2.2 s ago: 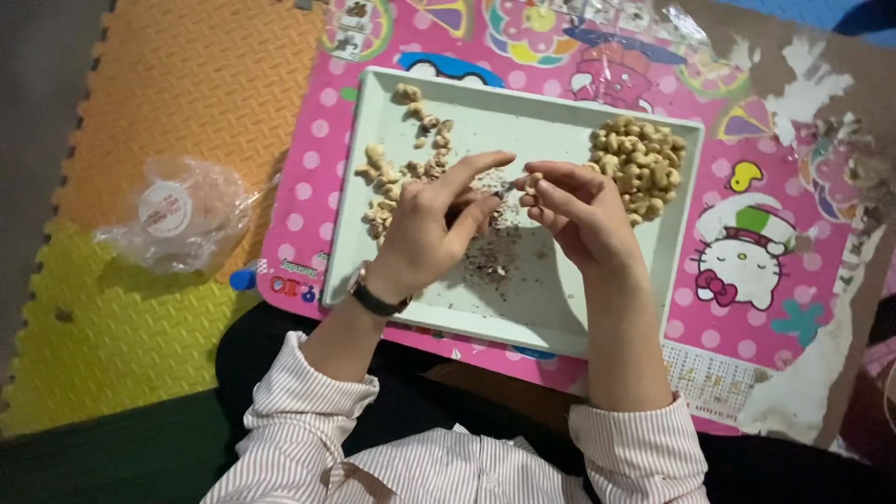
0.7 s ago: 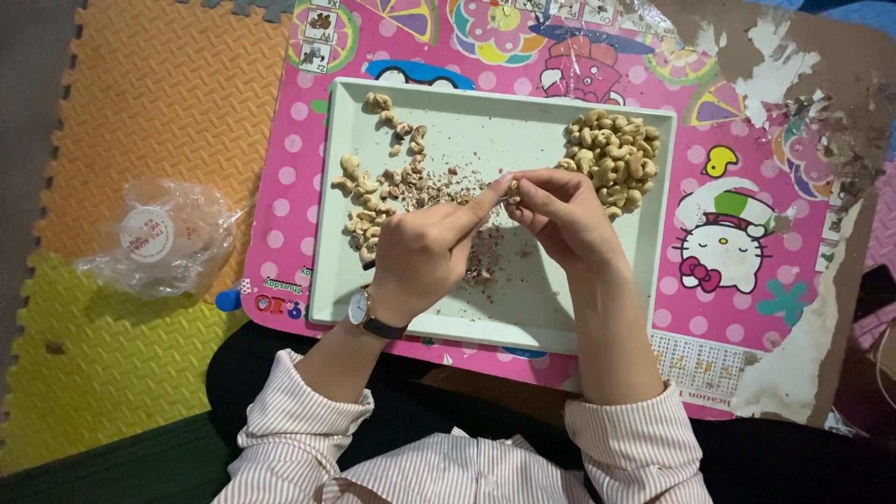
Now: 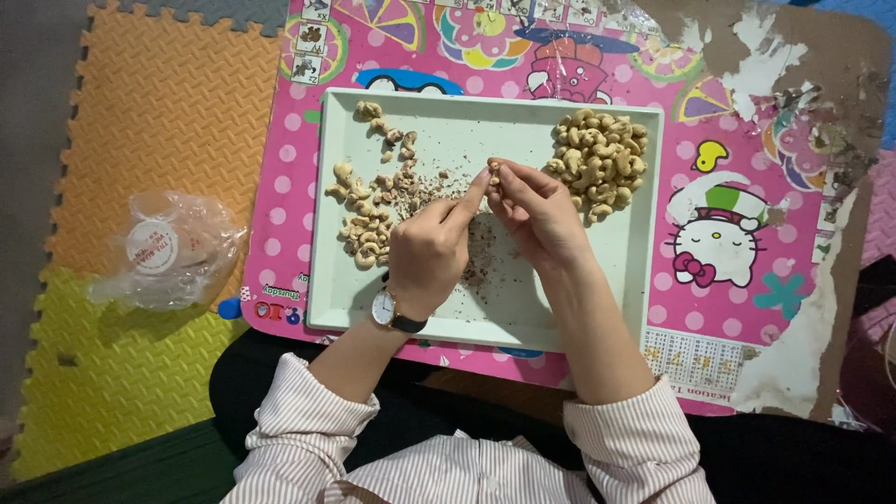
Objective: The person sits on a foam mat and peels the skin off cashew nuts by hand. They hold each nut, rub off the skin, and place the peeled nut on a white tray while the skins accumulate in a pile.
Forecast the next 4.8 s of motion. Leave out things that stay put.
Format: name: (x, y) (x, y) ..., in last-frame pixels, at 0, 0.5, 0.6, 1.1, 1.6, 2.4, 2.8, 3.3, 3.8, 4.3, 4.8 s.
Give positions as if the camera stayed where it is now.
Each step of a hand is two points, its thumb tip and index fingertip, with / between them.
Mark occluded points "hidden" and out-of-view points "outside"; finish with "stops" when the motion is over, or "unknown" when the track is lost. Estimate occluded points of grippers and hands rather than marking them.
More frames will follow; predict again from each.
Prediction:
cashew nut: (494, 171) (498, 174) (495, 177) (487, 186) hidden hidden (476, 174) (481, 176) (489, 189) (495, 194) (494, 196)
small black-handled peeling knife: hidden hidden hidden (469, 202) hidden hidden hidden hidden (452, 206) (466, 209) (468, 214)
left hand: (466, 209)/(491, 174) (465, 205)/(481, 172) (461, 204)/(480, 176) (464, 205)/(478, 164) (459, 207)/(474, 194) (442, 193)/(471, 156) (453, 203)/(470, 159) (446, 203)/(468, 170) (450, 214)/(467, 171) (461, 217)/(481, 179) (462, 220)/(481, 185)
right hand: (502, 176)/(495, 164) (498, 185)/(495, 160) (498, 190)/(497, 163) (493, 198)/(493, 169) (485, 193)/(489, 170) (477, 179)/(476, 165) (483, 181)/(480, 158) (492, 178)/(486, 164) (495, 184)/(486, 172) (506, 191)/(497, 178) (501, 190)/(489, 183)

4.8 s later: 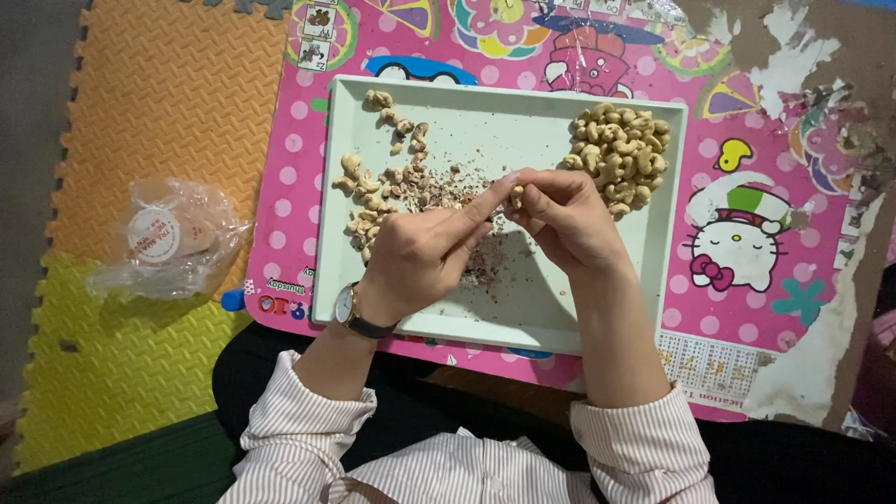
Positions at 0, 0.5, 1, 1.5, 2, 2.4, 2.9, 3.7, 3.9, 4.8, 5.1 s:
small black-handled peeling knife: (493, 214) (482, 215) (471, 216) (462, 216) (462, 215) (462, 215) (461, 214) hidden hidden hidden (486, 210)
left hand: (487, 220)/(508, 184) (490, 228)/(514, 192) (488, 221)/(514, 187) (481, 214)/(513, 192) (477, 214)/(503, 179) (483, 216)/(503, 181) (476, 203)/(512, 179) (482, 216)/(504, 180) (473, 210)/(507, 179) (472, 216)/(501, 180) (481, 218)/(501, 183)

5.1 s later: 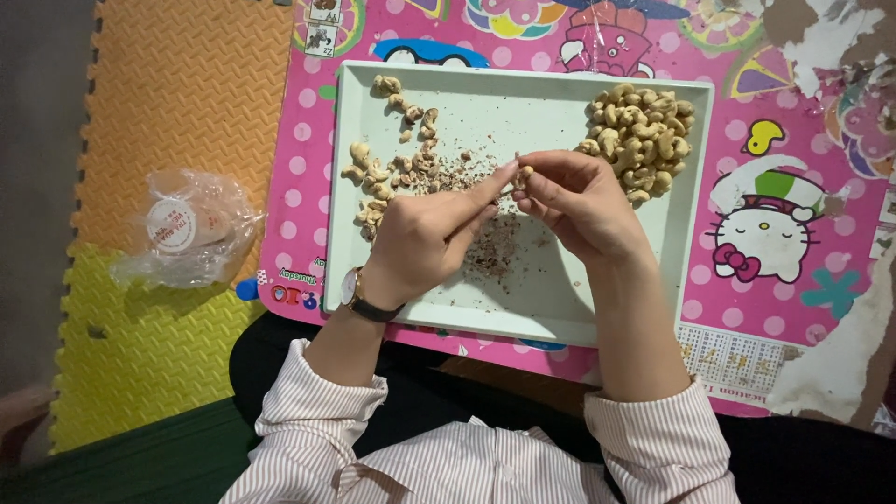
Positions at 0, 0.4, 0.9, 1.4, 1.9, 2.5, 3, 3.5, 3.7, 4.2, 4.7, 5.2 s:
left hand: (490, 206)/(511, 169) (481, 204)/(511, 178) (490, 206)/(519, 179) (491, 200)/(512, 168) (487, 201)/(518, 168) (481, 192)/(519, 160) (482, 190)/(516, 161) (489, 201)/(499, 181) (491, 201)/(500, 183) (490, 202)/(503, 191) (494, 207)/(510, 216) (492, 201)/(504, 196)
right hand: (531, 180)/(523, 163) (533, 179)/(527, 168) (538, 189)/(531, 180) (528, 187)/(524, 158) (530, 197)/(528, 165) (532, 192)/(530, 167) (535, 181)/(526, 165) (539, 184)/(523, 166) (538, 184)/(522, 168) (537, 188)/(523, 172) (539, 193)/(523, 179) (537, 188)/(522, 172)

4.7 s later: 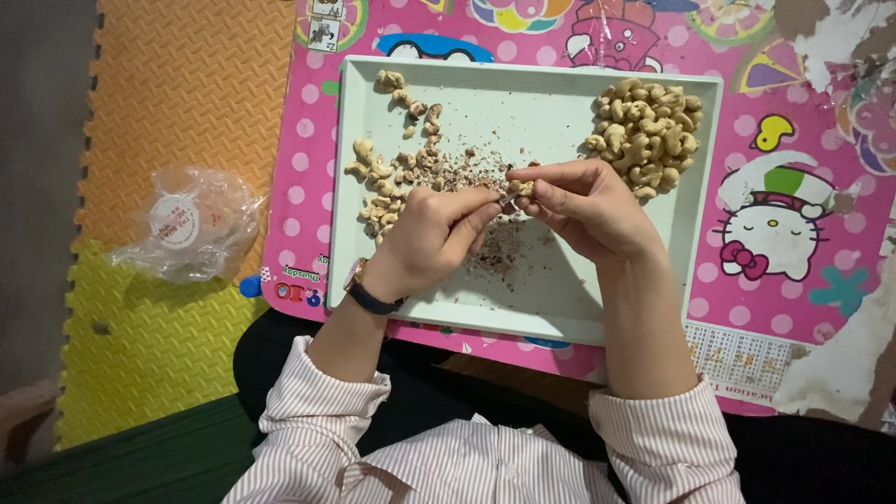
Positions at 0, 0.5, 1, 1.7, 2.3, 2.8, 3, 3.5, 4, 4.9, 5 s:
left hand: (495, 205)/(511, 213) (494, 198)/(505, 193) (493, 206)/(508, 210) (502, 206)/(505, 196) (498, 200)/(499, 183) (502, 202)/(502, 190) (499, 197)/(494, 178) (500, 196)/(516, 164) stops
right hand: (541, 191)/(525, 177) (539, 185)/(524, 169) (533, 193)/(524, 171) (529, 201)/(525, 169) (529, 199)/(527, 171) (526, 200)/(526, 170) (526, 192)/(523, 171) (513, 197)/(526, 165) (511, 200)/(527, 168) stops

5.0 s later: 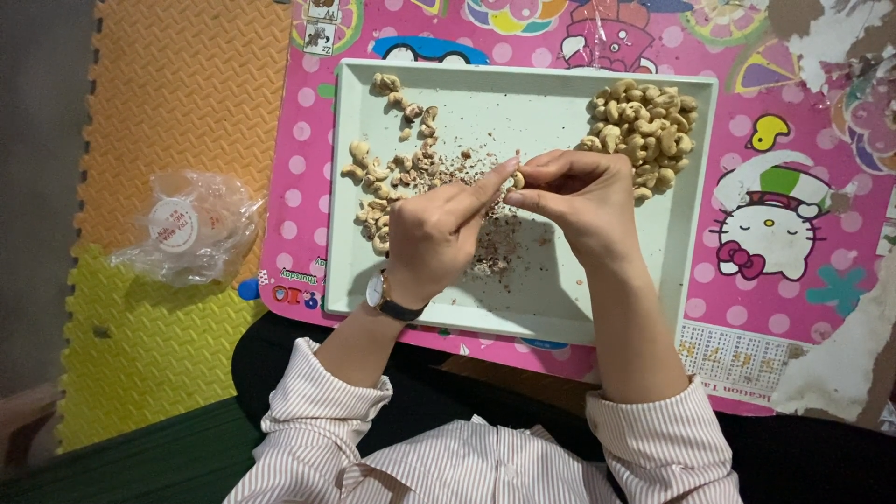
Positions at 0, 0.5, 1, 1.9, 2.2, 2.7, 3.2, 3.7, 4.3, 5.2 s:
small black-handled peeling knife: (500, 192) (500, 192) (488, 191) (496, 192) (499, 189) (493, 190) (494, 190) (465, 175) (450, 199) hidden
left hand: (487, 195)/(509, 162) (493, 201)/(512, 165) (485, 196)/(505, 161) (496, 197)/(512, 162) (495, 197)/(513, 162) (496, 198)/(512, 160) (488, 191)/(503, 158) (469, 179)/(469, 176) (484, 198)/(466, 199) (481, 198)/(512, 164)
right hand: (505, 202)/(521, 171) (504, 199)/(521, 169) (509, 201)/(525, 168) (507, 194)/(526, 165) (510, 196)/(525, 167) (511, 194)/(525, 167) (509, 197)/(523, 169) (525, 190)/(515, 160) (533, 181)/(512, 159) (536, 184)/(524, 162)

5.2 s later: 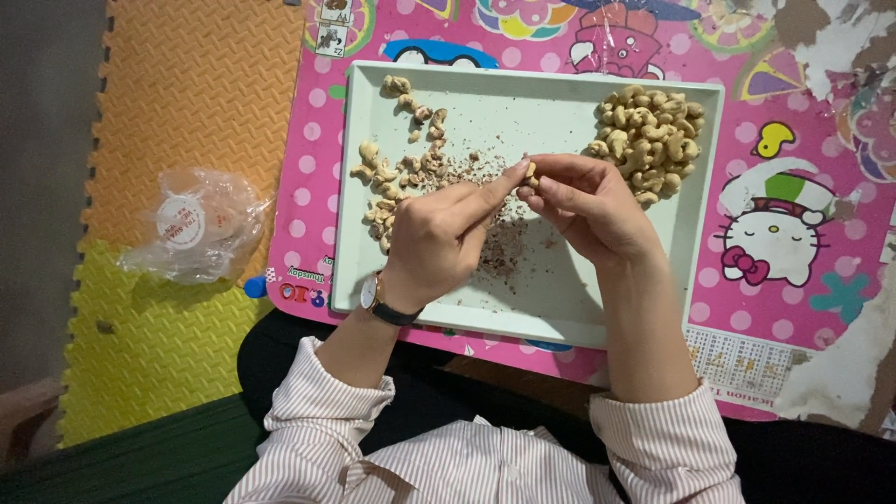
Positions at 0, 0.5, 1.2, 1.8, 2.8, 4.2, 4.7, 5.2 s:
cashew nut: (531, 174) (529, 178) (532, 175) (531, 176) (536, 172) (528, 193) (692, 140) hidden
small black-handled peeling knife: hidden hidden (508, 201) hidden hidden hidden (413, 189) (369, 187)
left hand: (489, 200)/(521, 167) (482, 201)/(520, 173) (498, 206)/(529, 173) (489, 203)/(522, 170) (483, 204)/(522, 171) (476, 200)/(512, 175) (438, 196)/(425, 201) (402, 182)/(404, 168)
right hand: (543, 187)/(531, 166) (544, 190)/(530, 167) (542, 188)/(532, 160) (538, 188)/(531, 162) (540, 186)/(535, 164) (540, 197)/(528, 175) (653, 130)/(669, 109) (428, 170)/(411, 158)

